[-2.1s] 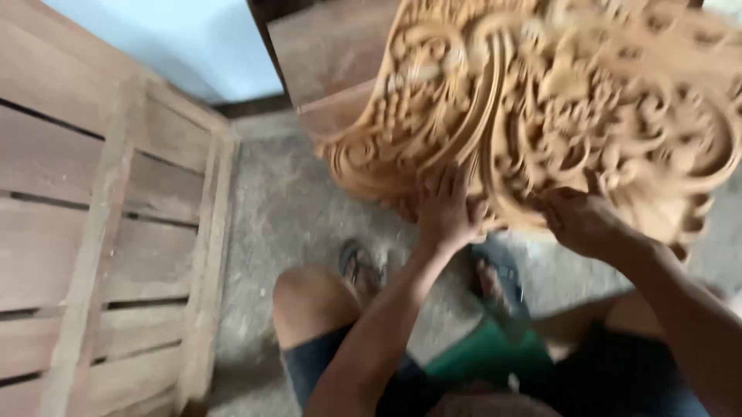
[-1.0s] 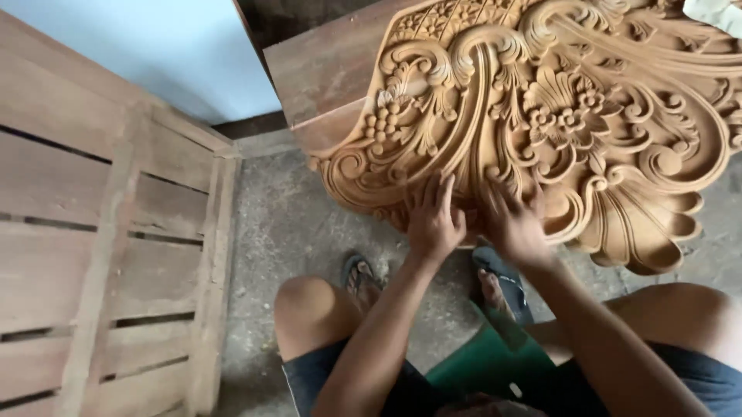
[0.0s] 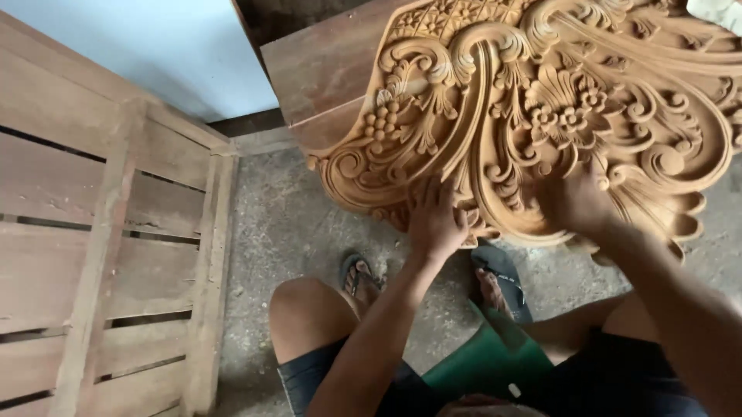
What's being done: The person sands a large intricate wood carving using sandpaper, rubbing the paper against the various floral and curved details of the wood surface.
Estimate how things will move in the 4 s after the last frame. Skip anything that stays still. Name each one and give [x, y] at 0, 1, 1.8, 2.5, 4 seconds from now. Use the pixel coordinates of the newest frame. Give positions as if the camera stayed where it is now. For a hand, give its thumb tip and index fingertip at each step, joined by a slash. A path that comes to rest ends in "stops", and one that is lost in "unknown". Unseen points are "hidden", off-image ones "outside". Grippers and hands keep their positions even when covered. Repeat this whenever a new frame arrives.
right hand: [530, 185]/[517, 170] [523, 213]/[509, 180] [501, 220]/[489, 200] [550, 237]/[525, 225] [588, 192]/[591, 168]

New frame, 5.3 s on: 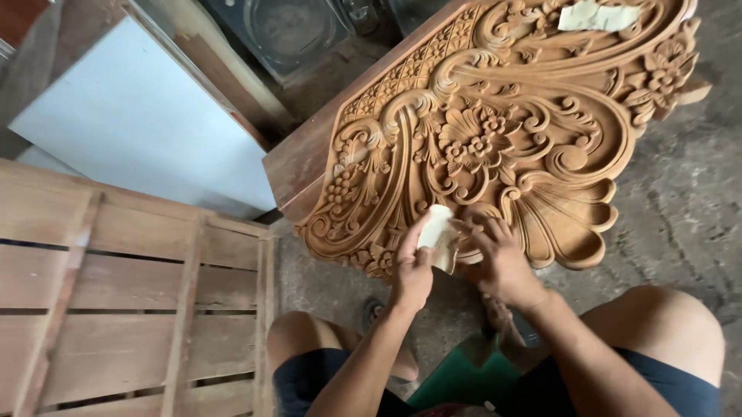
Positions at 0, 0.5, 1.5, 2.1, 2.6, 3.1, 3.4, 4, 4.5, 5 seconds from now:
small folded piece of sandpaper: [438, 237] [460, 187] [461, 233] [491, 201] [467, 231] [477, 209] [471, 182] [459, 134] [441, 128] hidden
left hand: [434, 247]/[432, 215] [471, 208]/[463, 222] [470, 231]/[471, 213] [485, 218]/[486, 208] [475, 233]/[474, 208] [481, 223]/[482, 216] [457, 196]/[465, 188] [464, 148]/[465, 162] [455, 138]/[448, 144] [403, 236]/[404, 239]
right hand: [461, 270]/[455, 223] [519, 226]/[536, 202] [508, 222]/[528, 191] [510, 221]/[529, 195] [511, 221]/[529, 195] [504, 229]/[522, 200] [503, 229]/[521, 201] [493, 241]/[515, 209] [492, 236]/[517, 202] [511, 217]/[527, 189]

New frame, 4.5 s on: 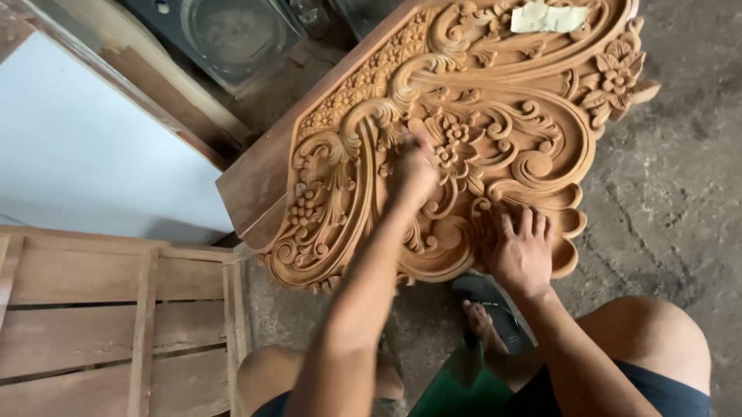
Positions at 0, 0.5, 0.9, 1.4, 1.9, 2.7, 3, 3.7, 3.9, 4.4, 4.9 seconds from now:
small folded piece of sandpaper: [420, 139] hidden hidden hidden hidden [339, 286] [345, 269] hidden hidden hidden hidden
left hand: [435, 149]/[427, 155] [388, 255]/[388, 256] [391, 275]/[396, 255] [384, 306]/[387, 283] [389, 307]/[385, 291] [341, 276]/[347, 276] [343, 266]/[354, 268] [272, 260]/[263, 266] [283, 261]/[308, 252] [263, 274]/[287, 252] [269, 283]/[304, 257]
right hand: [479, 248]/[501, 212] [496, 227]/[510, 197] [446, 246]/[451, 218] [453, 241]/[457, 216] [443, 238]/[447, 214] [338, 316]/[312, 286] [339, 266]/[328, 254] [369, 253]/[363, 250] [338, 263]/[342, 263] [378, 243]/[357, 239] [321, 266]/[308, 255]

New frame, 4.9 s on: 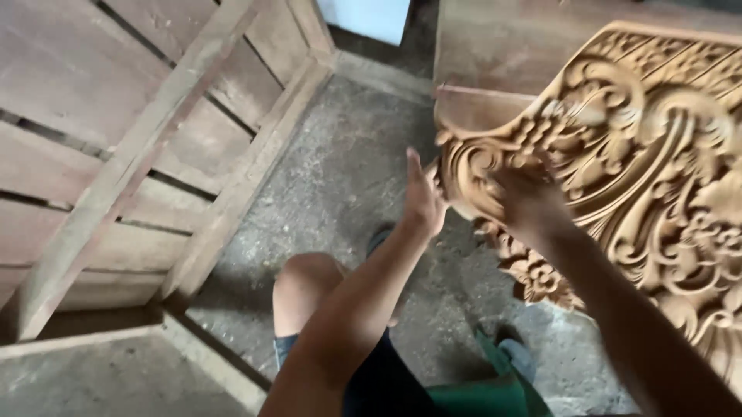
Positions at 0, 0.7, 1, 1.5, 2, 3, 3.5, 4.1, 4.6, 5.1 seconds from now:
small folded piece of sandpaper: hidden hidden [554, 215] [530, 183] hidden hidden hidden [483, 135] [455, 186] [458, 213]
left hand: [408, 155]/[449, 157] [480, 160]/[465, 167] [541, 224]/[543, 200] [446, 148]/[443, 148] [429, 167]/[474, 167] [415, 165]/[466, 170] [414, 172]/[466, 163] [419, 166]/[461, 159] [414, 158]/[455, 159] [404, 160]/[455, 153]
right hand: [489, 201]/[489, 177] [517, 244]/[512, 236] [574, 203]/[541, 205] [540, 172]/[537, 169] [461, 196]/[470, 192] [451, 160]/[454, 152] [450, 187]/[463, 185] [475, 140]/[487, 142] [456, 183]/[470, 176] [454, 204]/[474, 209]

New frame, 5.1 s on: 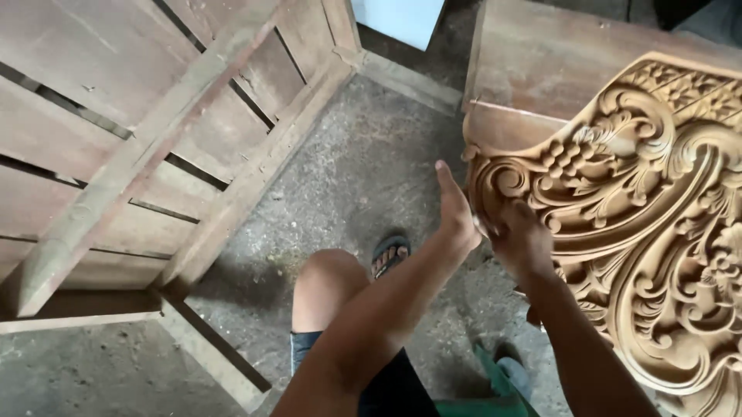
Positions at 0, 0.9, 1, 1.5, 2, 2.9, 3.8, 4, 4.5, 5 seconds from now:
small folded piece of sandpaper: [485, 226] [614, 336] [590, 305] [504, 191] [500, 195] hidden [635, 210] [628, 227] [610, 267] [641, 389]
left hand: [437, 165]/[488, 165] [588, 363]/[648, 316] [593, 378]/[649, 336] [498, 207]/[507, 187] [494, 202]/[505, 189] [553, 204]/[572, 192] [640, 216]/[648, 203] [579, 260]/[579, 253] [621, 272]/[603, 266] [653, 396]/[641, 375]
right hand: [481, 216]/[501, 224] [616, 332]/[610, 323] [609, 331]/[600, 323] [615, 274]/[656, 245] [620, 269]/[647, 242] [609, 283]/[654, 256] [613, 292]/[681, 258] [624, 286]/[679, 256] [662, 287]/[691, 267] [627, 405]/[637, 374]

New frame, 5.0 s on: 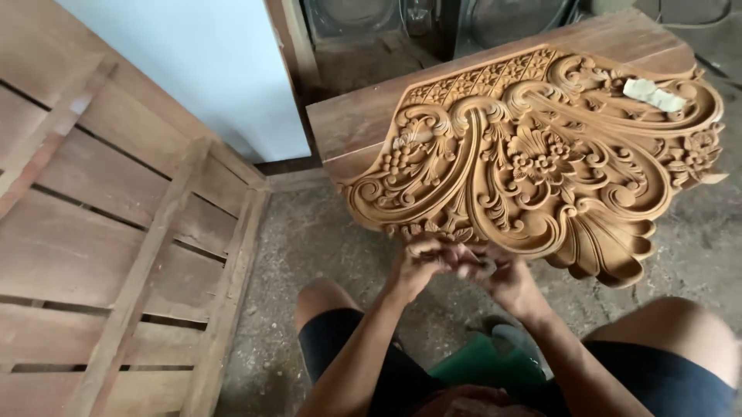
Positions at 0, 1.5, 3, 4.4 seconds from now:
left hand: [454, 255]/[454, 250] [416, 210]/[405, 192] [423, 229]/[408, 208] [420, 229]/[406, 209]
right hand: [466, 273]/[466, 254] [450, 194]/[441, 190] [462, 179]/[462, 168] [469, 147]/[465, 149]

